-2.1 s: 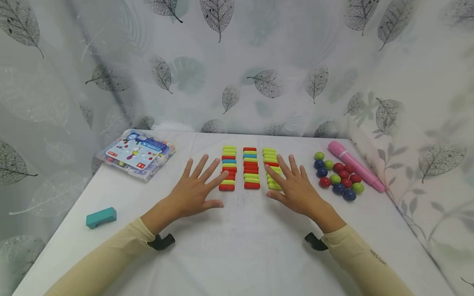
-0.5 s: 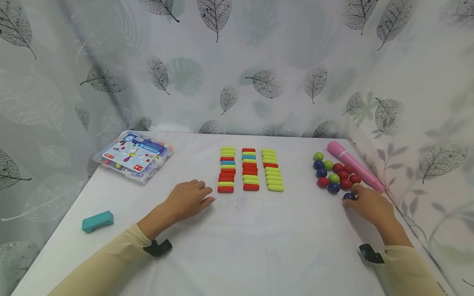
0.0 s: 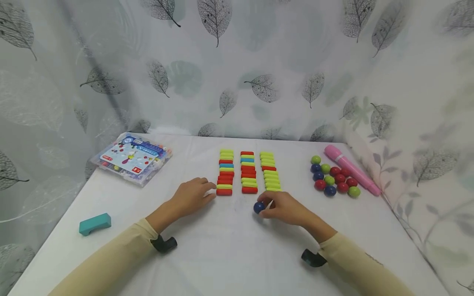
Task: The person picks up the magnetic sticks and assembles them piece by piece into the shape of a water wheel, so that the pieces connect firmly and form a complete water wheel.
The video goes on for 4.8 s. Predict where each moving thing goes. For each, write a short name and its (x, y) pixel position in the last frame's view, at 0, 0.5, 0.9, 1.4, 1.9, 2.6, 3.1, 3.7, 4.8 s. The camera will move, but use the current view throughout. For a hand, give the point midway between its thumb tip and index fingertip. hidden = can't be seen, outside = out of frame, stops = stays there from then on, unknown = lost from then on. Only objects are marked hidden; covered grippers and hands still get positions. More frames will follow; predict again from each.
blue magnetic ball: (259, 207) (249, 217) (250, 217) (250, 217) (251, 217) (249, 216) (249, 216) (249, 217) (247, 222)
red magnetic stick: (224, 192) (224, 192) (225, 193) (227, 201) (236, 215) stops
yellow magnetic stick: (273, 190) (273, 190) (273, 190) (273, 190) (273, 190) (274, 191) (270, 203) (264, 218) (262, 228)
yellow magnetic stick: (273, 186) (273, 186) (273, 186) (273, 186) (273, 186) (273, 186) (273, 186) (273, 186) (269, 195)
left hand: (218, 195) (222, 197) (222, 196) (225, 203) (234, 215) stops
right hand: (262, 209) (251, 217) (251, 217) (251, 217) (253, 216) (281, 193) (276, 204) (282, 189) (275, 195)

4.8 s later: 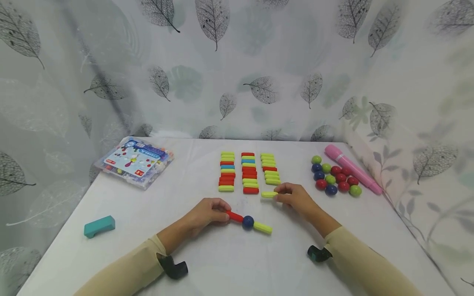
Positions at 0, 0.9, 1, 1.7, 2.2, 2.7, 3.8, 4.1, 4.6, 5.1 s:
blue magnetic ball: (248, 222) (247, 223) (246, 225) (245, 229) stops
red magnetic stick: (236, 217) (237, 214) (237, 215) (236, 217) (237, 217) (237, 218) (228, 230) (230, 235) (230, 241) (230, 241)
yellow magnetic stick: (263, 228) (259, 233) (258, 236) (255, 242) (256, 241) (255, 243) (256, 226) (254, 221) stops
yellow magnetic stick: (269, 195) (261, 219) (261, 223) (260, 229) (260, 229) (260, 230) (246, 217) (243, 215) stops
yellow magnetic stick: (273, 182) (273, 182) (273, 182) (273, 185) (252, 215) (253, 217) (234, 216) (231, 218) (229, 222) (230, 222)
left hand: (232, 214) (235, 208) (235, 209) (236, 211) (236, 211) (236, 212) (224, 232) (226, 239) (223, 217) (229, 218)
right hand: (275, 195) (280, 182) (280, 183) (278, 188) (258, 210) (257, 210) (282, 180) stops

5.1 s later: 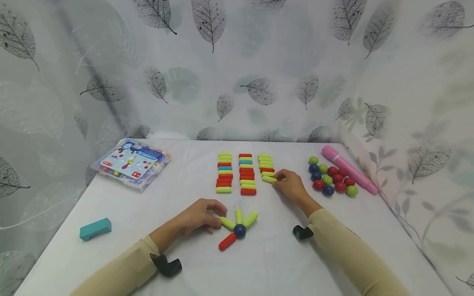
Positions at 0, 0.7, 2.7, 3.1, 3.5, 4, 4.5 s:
red magnetic stick: (227, 242) (237, 245) (247, 241) stops
yellow magnetic stick: (251, 220) (246, 213) (239, 211) stops
yellow magnetic stick: (227, 223) (229, 228) stops
yellow magnetic stick: (270, 179) (261, 220) (254, 216) stops
yellow magnetic stick: (268, 174) (268, 174) hidden (258, 228) stops
blue magnetic ball: (327, 191) (327, 191) (327, 191) (327, 191) (329, 190) (277, 204) (267, 211)
left hand: (227, 219) (226, 226) (230, 232) stops
right hand: (276, 181) (269, 219) unknown

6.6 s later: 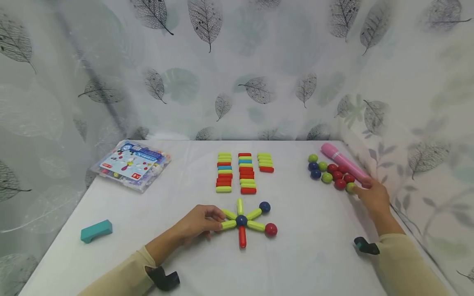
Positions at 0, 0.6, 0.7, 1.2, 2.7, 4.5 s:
blue magnetic ball: (241, 221) (241, 221) (242, 221) (245, 229) stops
red magnetic stick: (242, 238) (241, 237) (240, 238) (239, 243) (236, 244) (230, 234)
yellow magnetic stick: (240, 206) (242, 206) (243, 207) (250, 215) (254, 219) (258, 231)
yellow magnetic stick: (230, 215) (230, 213) (231, 213) (237, 216) (240, 218) (252, 220)
yellow magnetic stick: (229, 224) (228, 223) (229, 223) (231, 225) (236, 226) (239, 216)
yellow magnetic stick: (254, 214) (255, 216) (255, 217) (260, 228) (261, 233) (255, 244)
yellow magnetic stick: (256, 226) (256, 227) (256, 228) (257, 240) (255, 246) (240, 249)
blue magnetic ball: (264, 207) (267, 210) (268, 211) (275, 226) (276, 235) (268, 257)
red magnetic ball: (271, 229) (270, 234) (271, 235) (270, 252) (265, 262) (238, 267)
green magnetic ball: (351, 187) (355, 184) (343, 180) (264, 197) (262, 208) (273, 230)
left hand: (226, 224) (225, 221) (226, 222) (228, 222) (239, 219) (237, 212)
right hand: (359, 183) (357, 182) (345, 179) (268, 196) (266, 207) (298, 196)

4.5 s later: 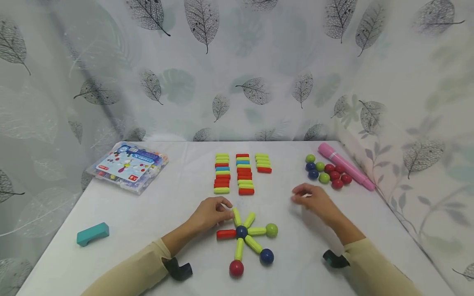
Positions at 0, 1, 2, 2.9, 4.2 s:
red magnetic ball: (337, 184) hidden (259, 211) stops
left hand: (235, 213) (231, 219) (246, 221) (249, 223) (235, 219)
right hand: (296, 197) (328, 180) (260, 209) (260, 209) (328, 175)

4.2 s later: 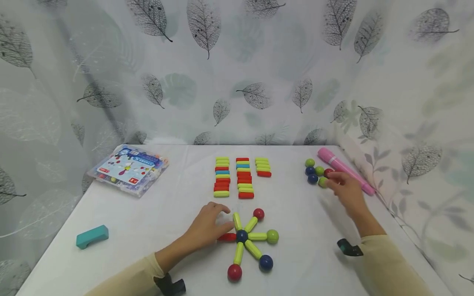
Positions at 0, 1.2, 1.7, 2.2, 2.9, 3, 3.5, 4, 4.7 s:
red magnetic stick: (228, 238) (228, 236) (229, 229) (231, 227) (231, 226) (231, 226) (230, 226) (230, 226) (235, 215)
yellow magnetic stick: (237, 221) (237, 220) (242, 220) (246, 220) (247, 220) (248, 221) (248, 220) (248, 220) (253, 218)
yellow magnetic stick: (253, 249) (252, 249) (246, 251) (245, 252) (245, 252) (245, 253) (245, 252) (245, 252) (238, 243)
yellow magnetic stick: (238, 253) (238, 252) (232, 248) (230, 246) (230, 246) (231, 246) (231, 246) (231, 246) (228, 232)
blue magnetic ball: (266, 263) (264, 263) (252, 270) (249, 271) (248, 272) (248, 272) (248, 272) (248, 272) (233, 261)
red magnetic ball: (234, 272) (233, 271) (221, 263) (218, 259) (217, 259) (217, 259) (217, 258) (218, 258) (213, 235)
green magnetic ball: (273, 236) (272, 237) (271, 249) (270, 253) (270, 255) (270, 256) (270, 255) (270, 255) (261, 257)
red magnetic ball: (258, 215) (259, 215) (266, 222) (269, 226) (270, 227) (270, 227) (270, 227) (270, 227) (272, 233)
red magnetic ball: hidden (345, 185) (309, 179) (251, 206) (251, 207) (252, 207) (252, 208) (252, 208) (263, 209)
green magnetic ball: (323, 182) (323, 182) (323, 182) (323, 182) (323, 182) (323, 182) (323, 182) (323, 182) (280, 184)
left hand: (235, 222) (228, 238) (229, 231) (231, 226) (232, 224) (232, 223) (222, 223) (224, 255) (218, 233)
right hand: (327, 179) (350, 187) (313, 182) (255, 208) (255, 210) (255, 210) (302, 177) (325, 181) (281, 184)

